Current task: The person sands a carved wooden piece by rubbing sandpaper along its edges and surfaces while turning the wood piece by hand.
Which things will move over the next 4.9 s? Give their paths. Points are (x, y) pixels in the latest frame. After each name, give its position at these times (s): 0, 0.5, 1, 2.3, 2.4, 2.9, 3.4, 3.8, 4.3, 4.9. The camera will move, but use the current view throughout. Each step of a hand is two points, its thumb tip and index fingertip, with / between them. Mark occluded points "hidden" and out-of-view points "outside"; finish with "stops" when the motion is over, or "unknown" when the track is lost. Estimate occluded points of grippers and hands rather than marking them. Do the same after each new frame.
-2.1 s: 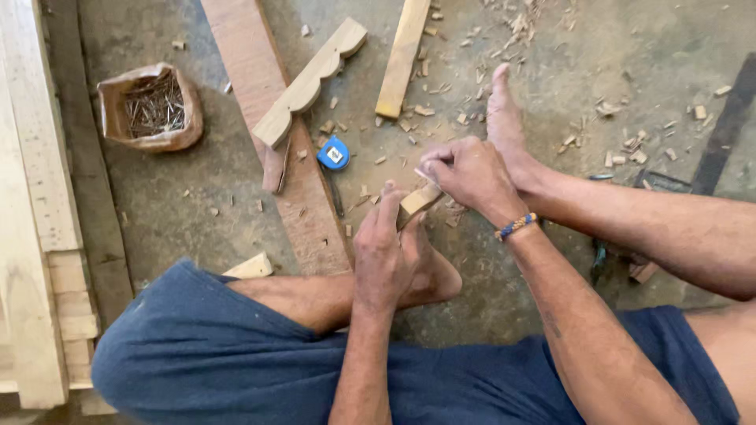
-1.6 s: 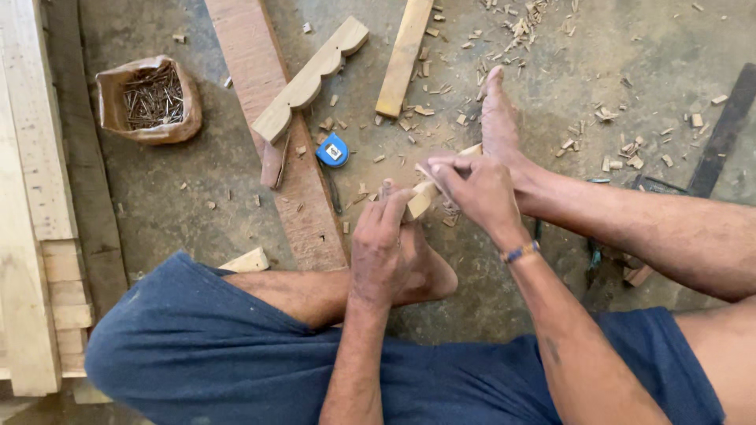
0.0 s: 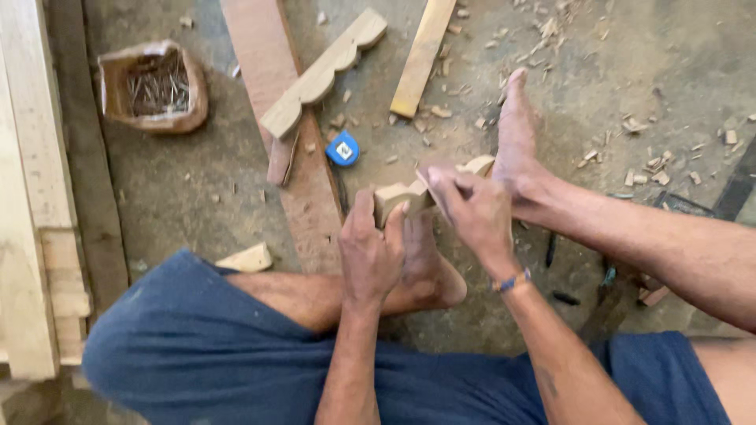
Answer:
long scalloped wooden piece: (423, 185) (415, 198) (420, 195) (493, 204) (494, 204) (617, 246) (461, 203) (439, 202) (431, 204) (429, 208)
folded reddish-brown sandpaper: (435, 179) (429, 178) (429, 164) (704, 119) (730, 109) outside (576, 150) (458, 190) (448, 191) (448, 197)
left hand: (399, 210)/(378, 195) (406, 208)/(387, 193) (413, 208)/(392, 196) (342, 243)/(342, 218) (344, 250)/(337, 213) (491, 367)/(501, 298) (437, 237)/(425, 212) (425, 230)/(416, 207) (420, 222)/(413, 202) (418, 216)/(415, 208)
right hand: (432, 170)/(430, 164) (420, 192)/(421, 185) (421, 167)/(428, 171) (733, 100)/(688, 90) (751, 100)/(710, 91) outside (574, 148)/(610, 106) (447, 194)/(449, 178) (442, 198)/(444, 182) (436, 200)/(439, 182)

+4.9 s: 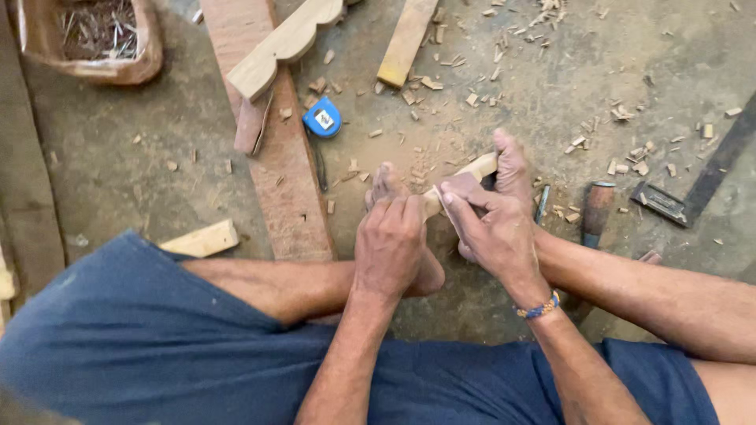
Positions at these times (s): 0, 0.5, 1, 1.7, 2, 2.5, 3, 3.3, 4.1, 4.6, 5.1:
long scalloped wooden piece: (435, 198) (442, 184) (441, 197) (431, 194) (432, 193) (429, 194) (436, 194) (444, 184) (532, 125) (432, 231) (412, 173)
folded reddish-brown sandpaper: (459, 190) (449, 180) (455, 168) (452, 169) (454, 167) (450, 166) (459, 179) (521, 163) (538, 170) (462, 219) (537, 132)
left hand: (421, 207)/(419, 198) (422, 204)/(423, 197) (421, 217)/(420, 205) (425, 209)/(409, 186) (429, 218)/(413, 197) (426, 211)/(412, 193) (429, 209)/(407, 172) (417, 214)/(405, 192) (497, 278)/(466, 235) (364, 156)/(361, 92) (337, 131)/(330, 152)
right hand: (447, 192)/(449, 171) (447, 184)/(442, 184) (451, 169)/(449, 168) (443, 180)/(445, 165) (443, 177)/(445, 163) (434, 174)/(434, 162) (451, 184)/(451, 167) (537, 143)/(529, 129) (509, 172)/(497, 146) (457, 268)/(445, 229) (528, 132)/(560, 87)

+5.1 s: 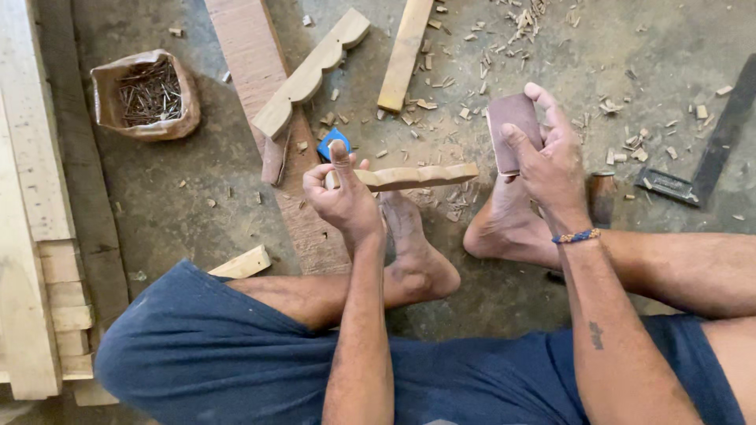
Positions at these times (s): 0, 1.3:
long scalloped wooden piece: (404, 178) (425, 180)
folded reddish-brown sandpaper: (514, 130) (452, 162)
left hand: (335, 150)/(334, 169) (394, 178)/(391, 176)
right hand: (504, 131)/(528, 89) (452, 155)/(459, 136)

